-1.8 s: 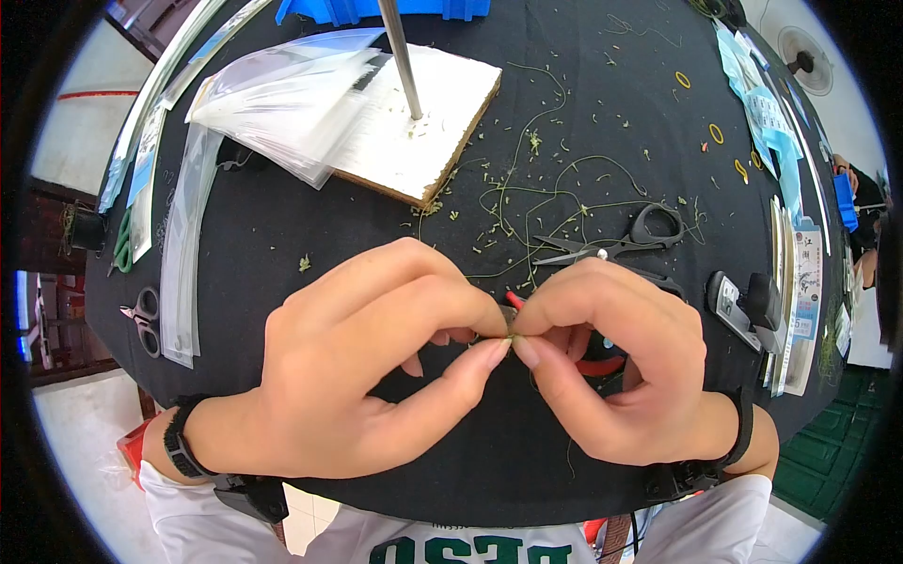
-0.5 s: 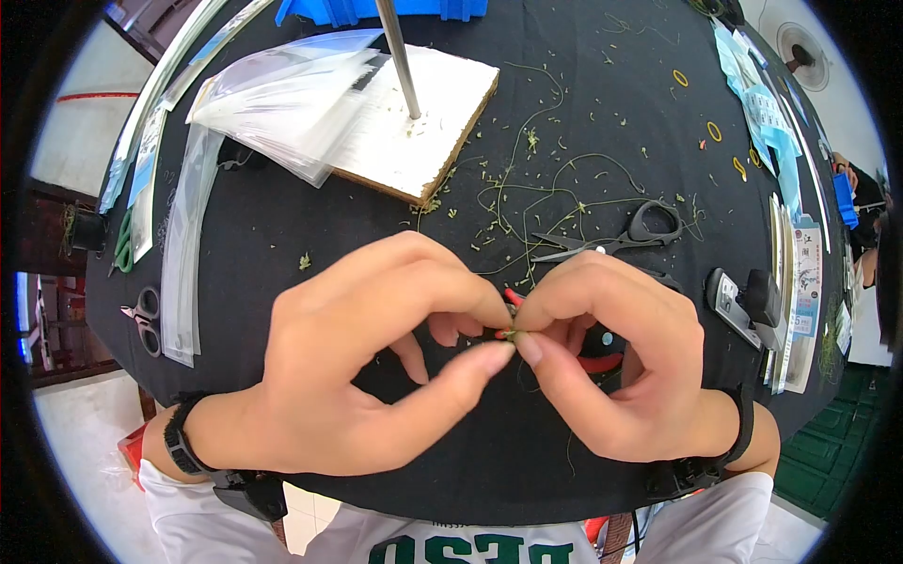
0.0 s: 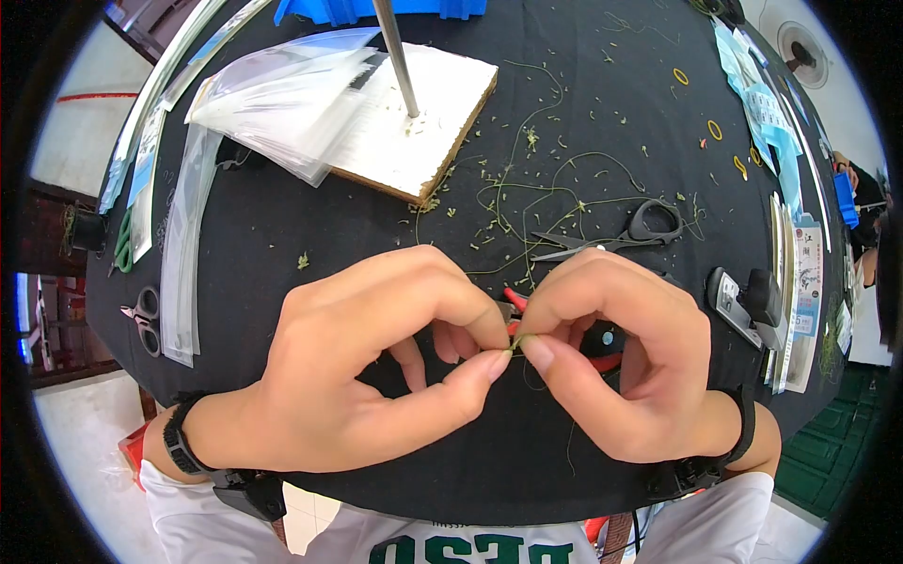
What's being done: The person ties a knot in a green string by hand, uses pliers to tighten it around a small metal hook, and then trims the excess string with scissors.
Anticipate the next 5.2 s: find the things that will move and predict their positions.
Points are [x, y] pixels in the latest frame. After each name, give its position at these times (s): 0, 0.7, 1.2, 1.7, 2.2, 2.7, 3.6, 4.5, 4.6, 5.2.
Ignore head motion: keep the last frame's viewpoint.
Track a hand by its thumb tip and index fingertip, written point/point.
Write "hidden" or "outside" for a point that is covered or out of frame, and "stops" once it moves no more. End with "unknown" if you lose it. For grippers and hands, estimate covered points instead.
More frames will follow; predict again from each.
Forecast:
thin green string: [515, 344] [518, 340] [511, 343] [511, 339] [522, 309] [511, 322] [509, 326] stops
left hand: [480, 364]/[479, 337] [451, 329]/[461, 304] [470, 350]/[478, 333] [464, 345]/[472, 328] [457, 324]/[470, 306] [473, 342]/[481, 311] [464, 336]/[471, 313] [470, 338]/[478, 321] stops
right hand: [543, 348]/[532, 334] [542, 348]/[538, 332] [538, 353]/[531, 336] [543, 345]/[529, 329] [565, 301]/[544, 269] [539, 320]/[534, 306] [541, 325]/[530, 320] [553, 334]/[533, 317] stops

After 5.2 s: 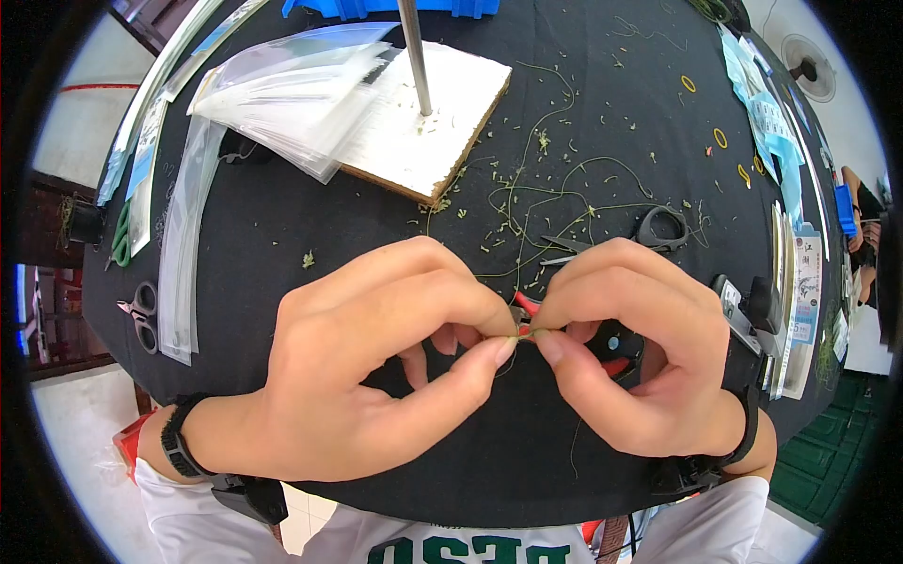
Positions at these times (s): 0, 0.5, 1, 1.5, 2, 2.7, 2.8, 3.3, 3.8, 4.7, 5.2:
left hand: [479, 343]/[489, 327] [476, 344]/[485, 327] [472, 344]/[480, 327] [477, 347]/[483, 329] [478, 348]/[483, 329] [476, 347]/[484, 330] [471, 337]/[479, 314] [472, 342]/[506, 320] [473, 335]/[497, 318] [482, 349]/[508, 328] [483, 348]/[502, 328]
right hand: [568, 339]/[553, 324] [561, 331]/[546, 323] [561, 334]/[550, 322] [568, 336]/[556, 318] [584, 320]/[568, 298] [551, 331]/[544, 325] [551, 329]/[548, 325] [552, 335]/[548, 331] [550, 336]/[545, 326] [555, 348]/[550, 344] [553, 350]/[541, 341]

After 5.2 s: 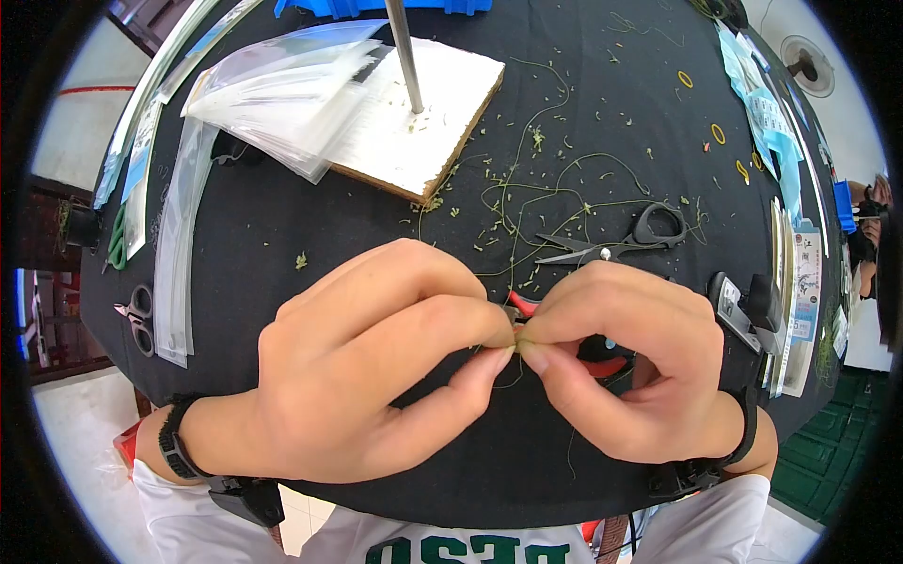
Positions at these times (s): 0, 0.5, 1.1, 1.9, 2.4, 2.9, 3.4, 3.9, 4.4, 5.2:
left hand: [475, 349]/[494, 329] [474, 349]/[488, 325] [472, 348]/[495, 324] [467, 345]/[493, 324] [471, 342]/[503, 318] [472, 346]/[499, 325] [476, 344]/[492, 327] [473, 333]/[484, 318] [485, 349]/[485, 331] [473, 335]/[481, 316]

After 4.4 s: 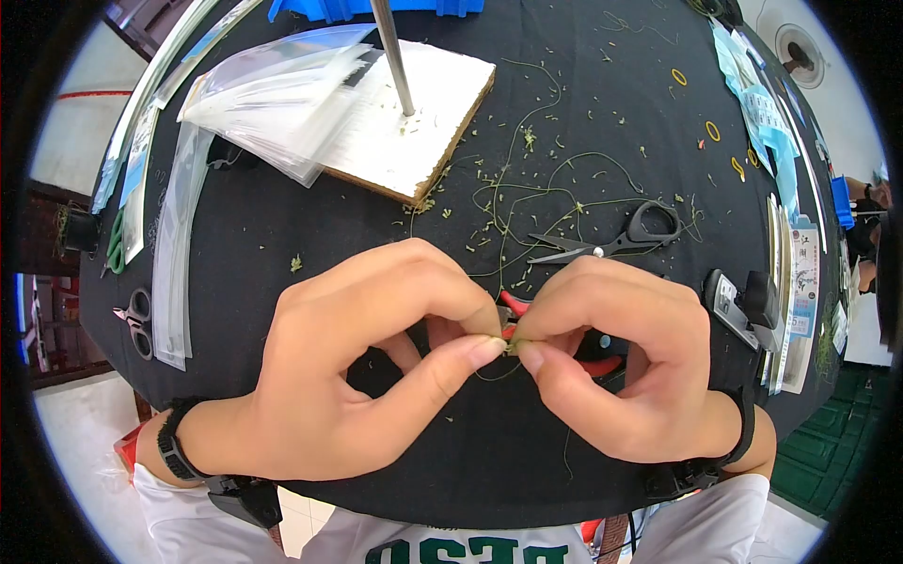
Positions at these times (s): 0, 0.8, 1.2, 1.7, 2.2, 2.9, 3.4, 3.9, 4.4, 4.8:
left hand: [477, 349]/[477, 331] [464, 335]/[471, 315] [467, 342]/[479, 324] [455, 349]/[482, 333] [459, 346]/[480, 328] [454, 344]/[488, 331] [447, 343]/[484, 325] [455, 350]/[479, 321] [462, 351]/[484, 334] [452, 351]/[466, 322]

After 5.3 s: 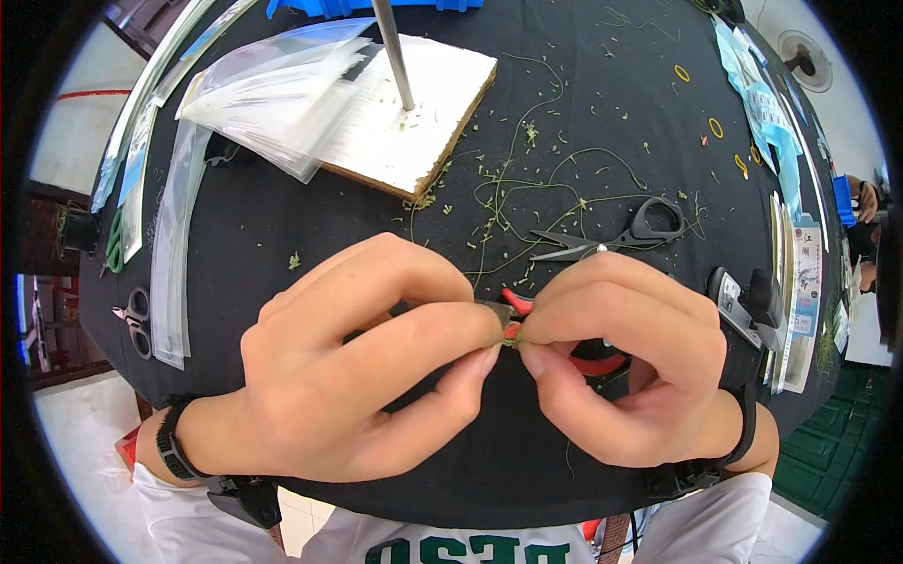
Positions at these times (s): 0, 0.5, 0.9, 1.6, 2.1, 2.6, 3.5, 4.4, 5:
left hand: [457, 347]/[477, 328] [460, 344]/[480, 316] [459, 348]/[484, 326] [456, 345]/[487, 329] [455, 349]/[491, 338] [453, 345]/[488, 333] [456, 346]/[496, 331] [454, 342]/[486, 325] [452, 343]/[484, 327]

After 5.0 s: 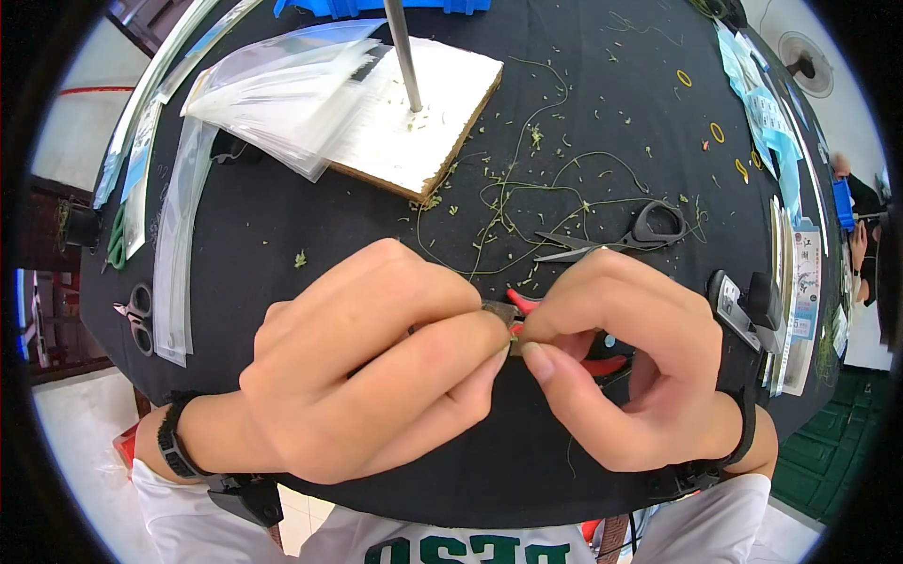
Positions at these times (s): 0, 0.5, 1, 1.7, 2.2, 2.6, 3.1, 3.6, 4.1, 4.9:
left hand: [458, 341]/[490, 325] [462, 349]/[494, 335] [467, 346]/[486, 326] [473, 354]/[476, 328] [475, 356]/[483, 338] [476, 349]/[483, 329] [477, 346]/[484, 326] [469, 338]/[477, 318] stops
right hand: [547, 358]/[534, 337] [552, 348]/[536, 335] [544, 350]/[533, 336] [540, 342]/[530, 334] [566, 334]/[549, 318] [546, 343]/[532, 332] [534, 338]/[528, 333] [542, 346]/[533, 326] [541, 341]/[532, 326] [550, 344]/[537, 333]

